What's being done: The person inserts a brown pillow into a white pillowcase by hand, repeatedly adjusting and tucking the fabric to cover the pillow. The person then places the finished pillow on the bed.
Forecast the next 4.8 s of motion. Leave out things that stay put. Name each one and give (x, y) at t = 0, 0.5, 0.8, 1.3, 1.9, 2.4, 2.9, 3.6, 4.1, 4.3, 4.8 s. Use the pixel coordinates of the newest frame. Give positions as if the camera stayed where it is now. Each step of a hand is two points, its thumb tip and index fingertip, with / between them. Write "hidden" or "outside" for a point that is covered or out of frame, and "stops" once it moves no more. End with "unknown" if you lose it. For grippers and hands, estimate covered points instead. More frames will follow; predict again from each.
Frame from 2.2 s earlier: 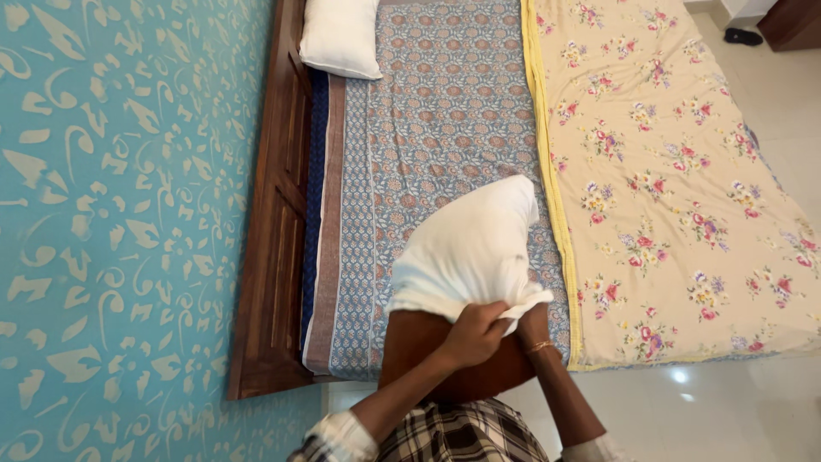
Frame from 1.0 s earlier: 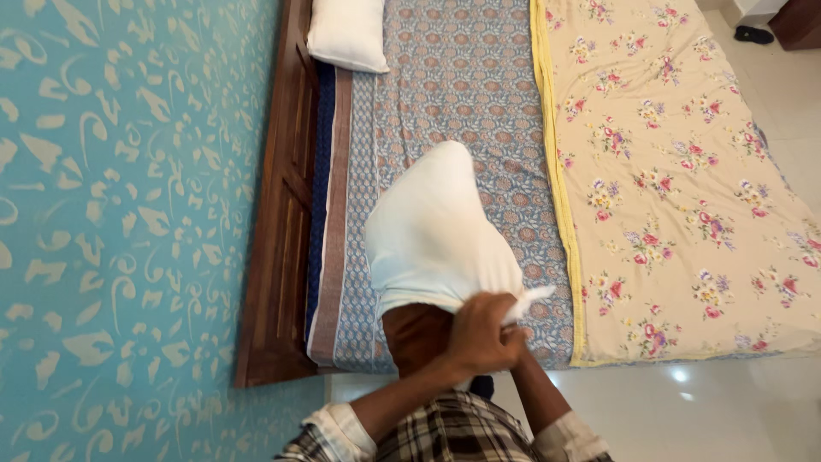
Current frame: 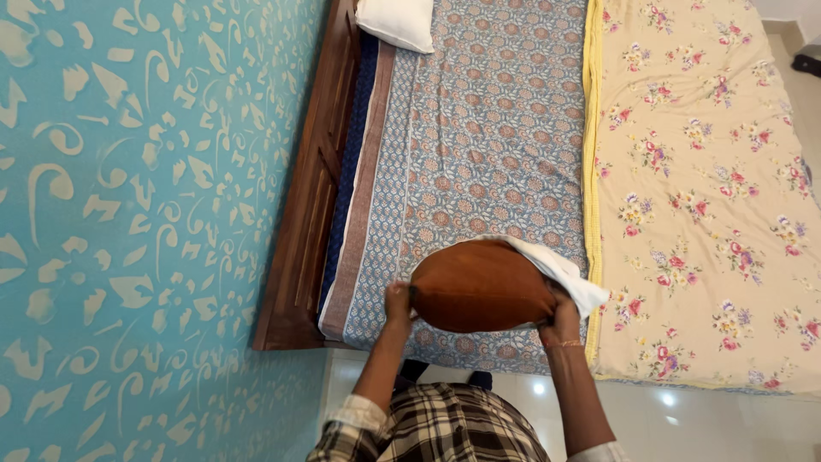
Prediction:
brown pillow: (480, 286) (457, 286) (460, 277) (488, 273) (498, 299) (488, 308) (474, 298) (460, 289) (482, 287) (507, 288) (467, 321)
white pillowcase: (552, 266) (524, 292) (541, 286) (438, 242) (449, 216) (445, 209) (419, 221) (466, 255) (462, 259) (456, 267) (378, 268)
left hand: (410, 283)/(411, 282) (430, 289)/(416, 263) (443, 292)/(421, 261) (444, 269)/(442, 267) (474, 242)/(478, 251) (501, 233)/(494, 234) (494, 275)/(499, 279) (426, 301)/(408, 282) (422, 296)/(421, 290) (450, 300)/(453, 304) (454, 293)/(461, 299)
right hand: (548, 283)/(550, 272) (515, 313)/(514, 333) (468, 313)/(473, 244) (485, 266)/(493, 220) (516, 297)/(496, 252) (507, 308)/(483, 263) (472, 259)/(471, 251) (499, 255)/(527, 245) (455, 320)/(430, 278) (451, 305)/(422, 269) (439, 289)/(440, 266)

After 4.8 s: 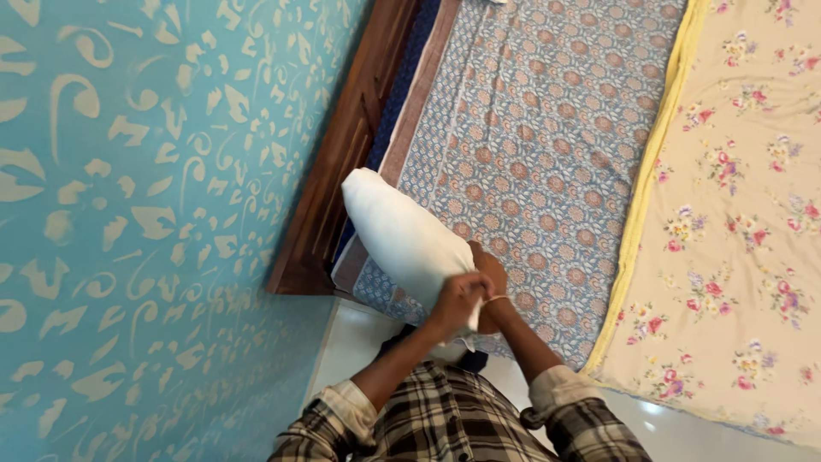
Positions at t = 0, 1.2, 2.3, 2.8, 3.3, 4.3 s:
brown pillow: (489, 318) (473, 280) (460, 233) hidden hidden hidden
white pillowcase: (408, 244) (445, 247) (440, 273) (485, 255) (491, 243) (391, 165)
left hand: (484, 290)/(490, 298) (455, 281)/(450, 277) (436, 266)/(424, 271) (355, 226)/(350, 226) (366, 234)/(361, 224) (370, 224)/(359, 211)
right hand: (465, 276)/(471, 253) (492, 256)/(492, 256) (491, 267)/(495, 258) (588, 294)/(566, 281) (561, 267)/(578, 239) (382, 240)/(379, 224)

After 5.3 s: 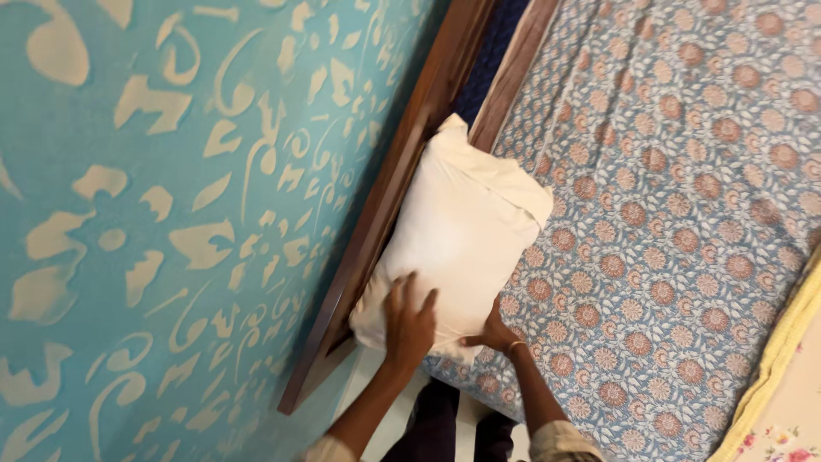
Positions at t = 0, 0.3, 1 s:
white pillowcase: (452, 244) (460, 259) (437, 244)
left hand: (431, 312)/(435, 290) (503, 221)/(508, 201) (428, 377)/(436, 368)
right hand: (463, 330)/(496, 285) (482, 307)/(513, 271) (425, 420)/(423, 405)

